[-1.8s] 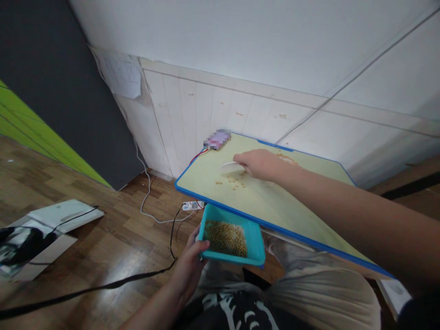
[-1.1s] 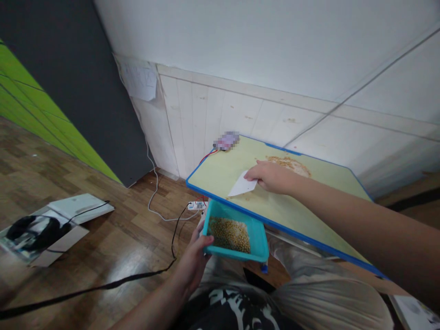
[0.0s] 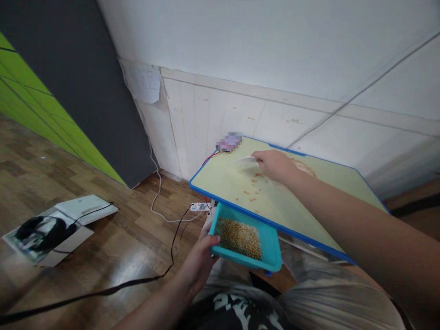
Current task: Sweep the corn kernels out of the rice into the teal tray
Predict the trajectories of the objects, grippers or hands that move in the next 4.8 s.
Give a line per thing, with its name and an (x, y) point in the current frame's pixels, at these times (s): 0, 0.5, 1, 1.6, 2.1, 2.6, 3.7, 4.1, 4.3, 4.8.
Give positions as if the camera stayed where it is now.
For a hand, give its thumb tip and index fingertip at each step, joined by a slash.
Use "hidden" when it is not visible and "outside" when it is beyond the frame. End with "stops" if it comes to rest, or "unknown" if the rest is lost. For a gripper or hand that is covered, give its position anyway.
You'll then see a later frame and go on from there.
white paper card: (246, 162) (243, 173) (251, 186) (252, 179) (252, 192) (258, 175) (257, 192) (256, 191) (257, 192) (259, 195)
left hand: (220, 237)/(220, 220) (219, 234)/(219, 220) (219, 233)/(219, 220) (220, 234)/(220, 220) (219, 232)/(220, 225) (220, 231)/(220, 221) (223, 232)/(223, 222) (225, 233)/(225, 224) stops
right hand: (259, 162)/(252, 163) (260, 171)/(251, 173) (268, 183)/(258, 186) (267, 179)/(256, 180) (271, 186)/(256, 189) (274, 177)/(265, 178) (273, 193)/(261, 195) (271, 193)/(263, 197) (272, 193)/(263, 198) (274, 194)/(264, 198)

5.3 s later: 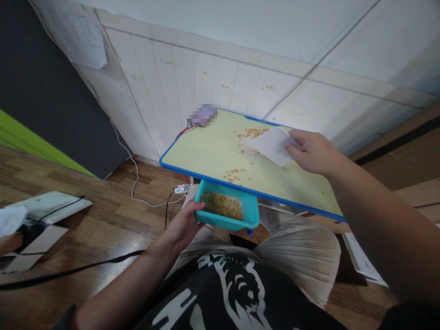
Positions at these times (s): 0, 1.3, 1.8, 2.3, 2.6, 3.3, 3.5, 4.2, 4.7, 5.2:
teal plastic tray: (227, 206) (226, 207) (226, 207) (226, 206) (226, 206) (226, 206) (227, 206) (212, 201) (201, 197) (202, 196)
white paper card: (274, 146) (261, 165) (249, 165) (243, 169) (242, 171) (242, 173) (241, 176) (234, 161) (217, 162) (215, 164)
left hand: (205, 204)/(208, 196) (205, 205)/(207, 195) (205, 204)/(207, 195) (205, 204)/(208, 194) (205, 203)/(207, 196) (206, 202)/(207, 195) (206, 202)/(207, 194) (191, 202)/(192, 194) (177, 197)/(181, 192) (177, 198)/(183, 192)
right hand: (285, 147)/(278, 150) (266, 164)/(262, 164) (254, 164)/(249, 165) (246, 169)/(241, 168) (245, 170)/(243, 170) (246, 172)/(241, 172) (247, 174)/(243, 174) (240, 160)/(236, 160) (224, 160)/(217, 161) (220, 164)/(215, 163)

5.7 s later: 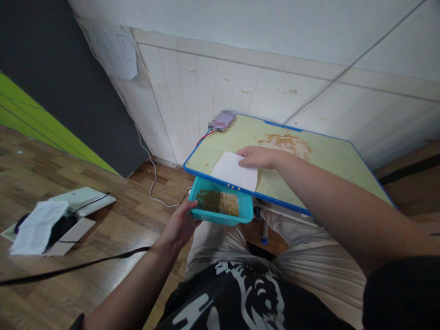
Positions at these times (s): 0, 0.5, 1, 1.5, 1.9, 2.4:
teal plastic tray: (221, 202) (216, 202) (190, 196) (191, 192) (194, 194) (216, 203)
white paper card: (235, 171) (231, 164) (216, 145) (206, 150) (205, 162) (244, 178)
left hand: (198, 201)/(203, 196) (193, 203)/(196, 198) (165, 196)/(169, 195) (164, 190)/(172, 189) (169, 192)/(175, 191) (190, 203)/(195, 201)
right hand: (240, 171)/(234, 170) (235, 163)/(231, 164) (221, 146)/(214, 144) (211, 148)/(203, 148) (210, 157)/(202, 158) (250, 177)/(247, 174)

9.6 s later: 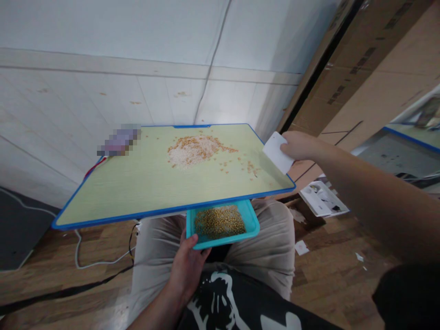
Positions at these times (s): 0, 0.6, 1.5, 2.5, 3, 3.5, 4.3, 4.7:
teal plastic tray: (221, 223) (222, 225) (210, 229) (209, 230) (209, 230) (210, 230) stops
white paper card: (249, 154) (268, 175) (245, 139) (235, 152) (237, 156) (237, 161) (235, 168) (228, 169)
left hand: (197, 231)/(197, 221) (199, 232)/(198, 224) (183, 240)/(183, 229) (181, 242)/(182, 231) (182, 243)/(183, 230) (182, 241)/(184, 230) (186, 241)/(187, 230) (187, 240)/(188, 229)

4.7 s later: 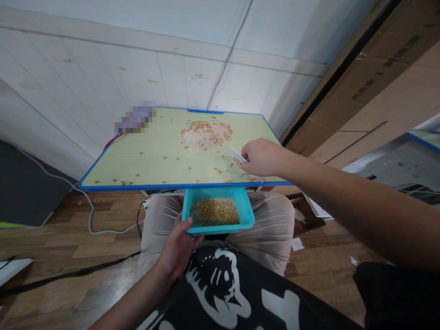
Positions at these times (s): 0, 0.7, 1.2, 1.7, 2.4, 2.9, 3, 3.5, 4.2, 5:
teal plastic tray: (218, 210) (220, 210) (219, 211) (217, 211) (208, 214) (204, 215) (205, 215) (206, 212) stops
white paper card: (238, 156) (230, 159) (247, 156) (227, 142) (90, 175) (96, 180) (98, 181) (116, 177) (133, 175) (151, 173)
left hand: (194, 215)/(194, 208) (196, 215)/(195, 207) (195, 216)/(195, 208) (192, 216)/(190, 207) (177, 222)/(179, 209) (176, 220)/(178, 208) (176, 220)/(178, 208) (177, 219)/(179, 205) (179, 220)/(181, 207) (180, 220)/(182, 209)
right hand: (245, 163)/(245, 164) (230, 164)/(233, 161) (250, 150)/(252, 154) (241, 137)/(235, 143) (107, 156)/(100, 166) (112, 165)/(111, 172) (115, 164)/(111, 171) (133, 160)/(126, 165) (150, 158)/(141, 163) (168, 158)/(160, 163)

